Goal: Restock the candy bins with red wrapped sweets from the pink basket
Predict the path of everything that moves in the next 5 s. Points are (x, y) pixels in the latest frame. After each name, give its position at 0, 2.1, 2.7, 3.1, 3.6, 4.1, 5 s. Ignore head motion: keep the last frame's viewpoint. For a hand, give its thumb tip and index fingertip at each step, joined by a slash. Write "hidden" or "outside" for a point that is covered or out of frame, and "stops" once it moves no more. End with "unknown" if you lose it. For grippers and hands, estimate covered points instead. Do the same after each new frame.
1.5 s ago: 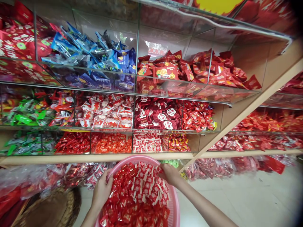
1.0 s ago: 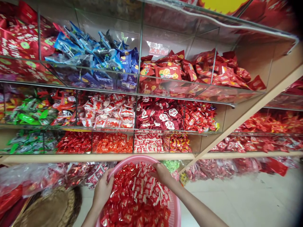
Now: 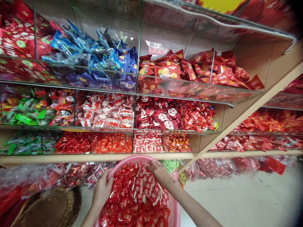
pink plastic basket of sweets: (138, 201) (142, 194) (142, 194) (142, 194) (142, 194) (142, 193) (140, 197)
first handful of red-and-white sweets: (151, 168) hidden (154, 144) (154, 144) (154, 144) (153, 142) hidden

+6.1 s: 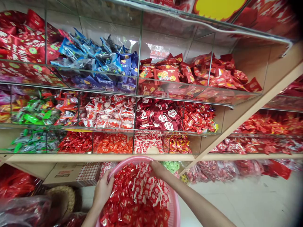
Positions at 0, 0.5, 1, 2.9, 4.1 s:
pink plastic basket of sweets: (139, 201) (139, 201) (137, 203) (142, 190) (142, 192)
few red-and-white wrapped sweets: (151, 169) (156, 174) hidden hidden hidden
right hand: (151, 176)/(150, 169) (157, 180)/(155, 175) (151, 196)/(150, 188) (142, 135)/(144, 134) unknown

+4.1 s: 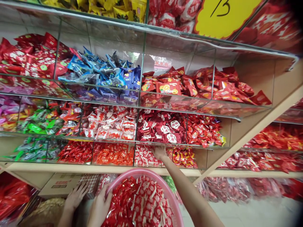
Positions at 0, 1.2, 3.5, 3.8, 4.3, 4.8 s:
pink plastic basket of sweets: (142, 212) (155, 209) outside outside (160, 218) (160, 221)
left hand: (109, 193)/(111, 186) (127, 191)/(126, 194) (130, 206)/(129, 212) (127, 207)/(126, 209) (123, 206)/(121, 205) (123, 207)/(120, 207)

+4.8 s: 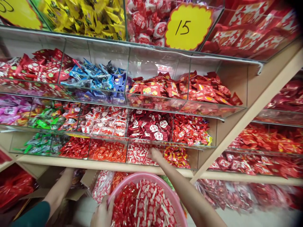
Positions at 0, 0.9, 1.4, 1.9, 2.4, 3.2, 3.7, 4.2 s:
pink plastic basket of sweets: (146, 214) (146, 215) (144, 214) (144, 218) (145, 224) outside stops
small bunch of red-and-white sweets: hidden hidden hidden (147, 156) (153, 163) (154, 181) (145, 190) hidden

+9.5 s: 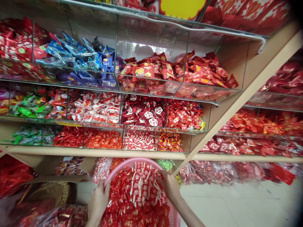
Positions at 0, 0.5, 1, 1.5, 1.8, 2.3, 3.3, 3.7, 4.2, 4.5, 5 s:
right hand: (159, 177)/(158, 172) (160, 180)/(159, 181) (165, 183)/(161, 184) (154, 156)/(153, 155) (142, 154)/(142, 145) (141, 152)/(142, 152) (143, 148)/(144, 149) (141, 144)/(142, 143) (140, 149)/(142, 149) (139, 150)/(142, 149) (142, 148)/(144, 145)

